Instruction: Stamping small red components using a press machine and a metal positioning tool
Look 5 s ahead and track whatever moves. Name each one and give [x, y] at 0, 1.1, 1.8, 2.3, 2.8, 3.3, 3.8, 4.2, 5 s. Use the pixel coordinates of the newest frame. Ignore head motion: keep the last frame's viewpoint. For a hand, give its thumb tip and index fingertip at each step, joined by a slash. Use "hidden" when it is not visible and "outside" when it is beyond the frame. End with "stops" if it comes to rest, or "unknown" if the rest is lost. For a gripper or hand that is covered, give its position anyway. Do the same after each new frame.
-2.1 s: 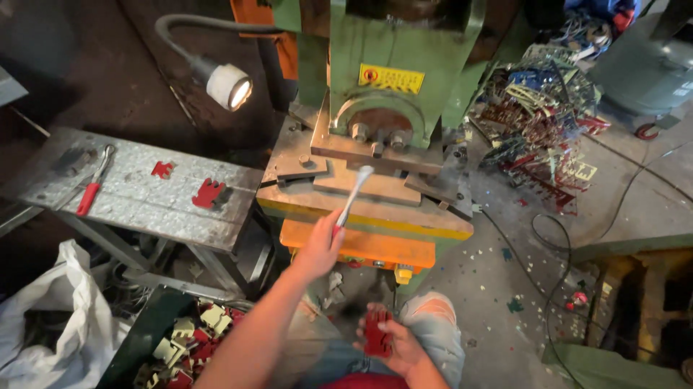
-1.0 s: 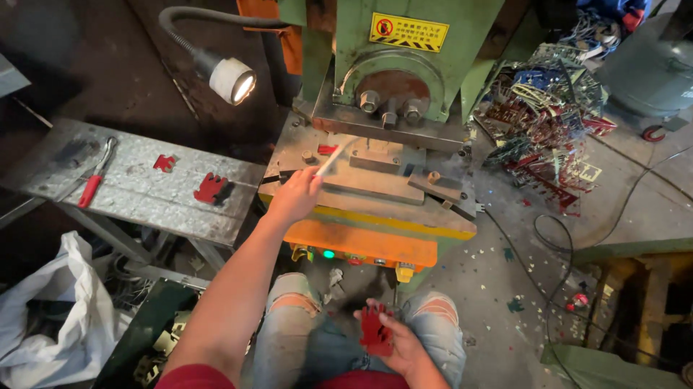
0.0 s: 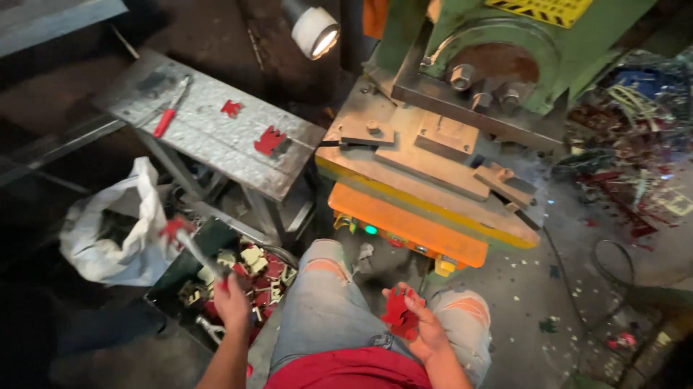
metal wand tool with red handle: [204, 260] [439, 158] [436, 148] [352, 215] [387, 247] [440, 158] [406, 143] [417, 116] [220, 276]
stack of red notched plates: [400, 314] [412, 329] [416, 328] [414, 325] [414, 329] [415, 330] [413, 323] [416, 328] [401, 308]
left hand: [235, 275]/[235, 275] [428, 181]/[427, 177] [430, 166]/[428, 164] [362, 249]/[357, 231] [371, 274]/[384, 251] [423, 172]/[426, 155] [395, 154]/[393, 155] [415, 128]/[406, 138] [239, 286]/[241, 289]
right hand: [409, 302]/[402, 285] [421, 304]/[411, 291] [420, 305]/[412, 293] [415, 300]/[408, 291] [418, 303]/[409, 298] [418, 303]/[410, 297] [415, 307]/[409, 293] [413, 309]/[412, 291] [415, 299]/[404, 281]

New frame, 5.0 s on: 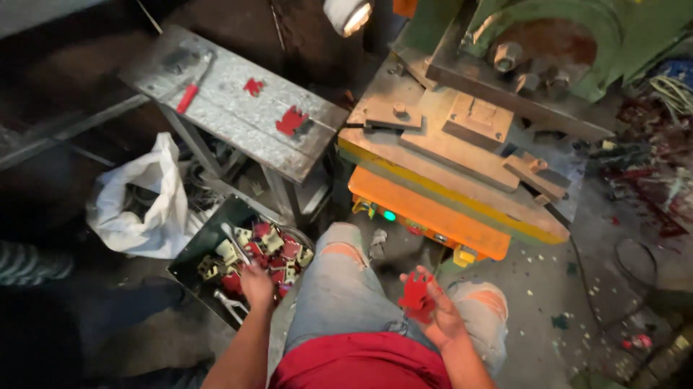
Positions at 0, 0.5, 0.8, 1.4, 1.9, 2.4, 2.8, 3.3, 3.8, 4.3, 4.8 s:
metal wand tool with red handle: [239, 251] [432, 283] [450, 184] [468, 140] [399, 200] [413, 238] [430, 243] [473, 144] [470, 136] [424, 129] [273, 199]
stack of red notched plates: [417, 297] [480, 283] [437, 311] [423, 322] [423, 317] [427, 320] [433, 317] [437, 313] [434, 304] [433, 305] [436, 298]
small red notched plate: hidden [474, 253] [474, 145] [490, 126] [490, 122] [490, 122] hidden hidden hidden [436, 109] [269, 157]
left hand: [257, 262]/[258, 265] [405, 305]/[416, 289] [431, 212]/[436, 201] [454, 149]/[447, 156] [402, 230]/[402, 225] [399, 270]/[405, 252] [411, 264]/[416, 247] [462, 158]/[469, 139] [447, 150]/[456, 132] [415, 139]/[415, 145] [283, 232]/[280, 227]
right hand: [432, 289]/[421, 271] [505, 268]/[498, 244] [457, 287]/[444, 272] [428, 298]/[420, 285] [429, 295]/[420, 283] [429, 297]/[422, 288] [436, 306]/[433, 283] [450, 311]/[443, 284] [451, 302]/[440, 279] [449, 299]/[440, 278] [457, 290]/[444, 275]

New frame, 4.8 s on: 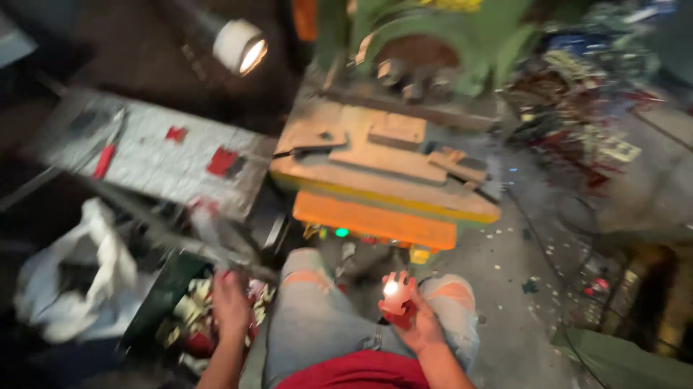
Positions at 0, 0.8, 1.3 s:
metal wand tool with red handle: [217, 246] [364, 233] [384, 150]
stack of red notched plates: [397, 299] [416, 281] [404, 322]
small red notched plate: hidden [392, 192] [406, 131]
left hand: [234, 277]/[232, 272] [350, 267]/[356, 246] [375, 164]/[374, 169]
right hand: [413, 286]/[400, 275] [430, 261]/[420, 247] [411, 298]/[401, 292]

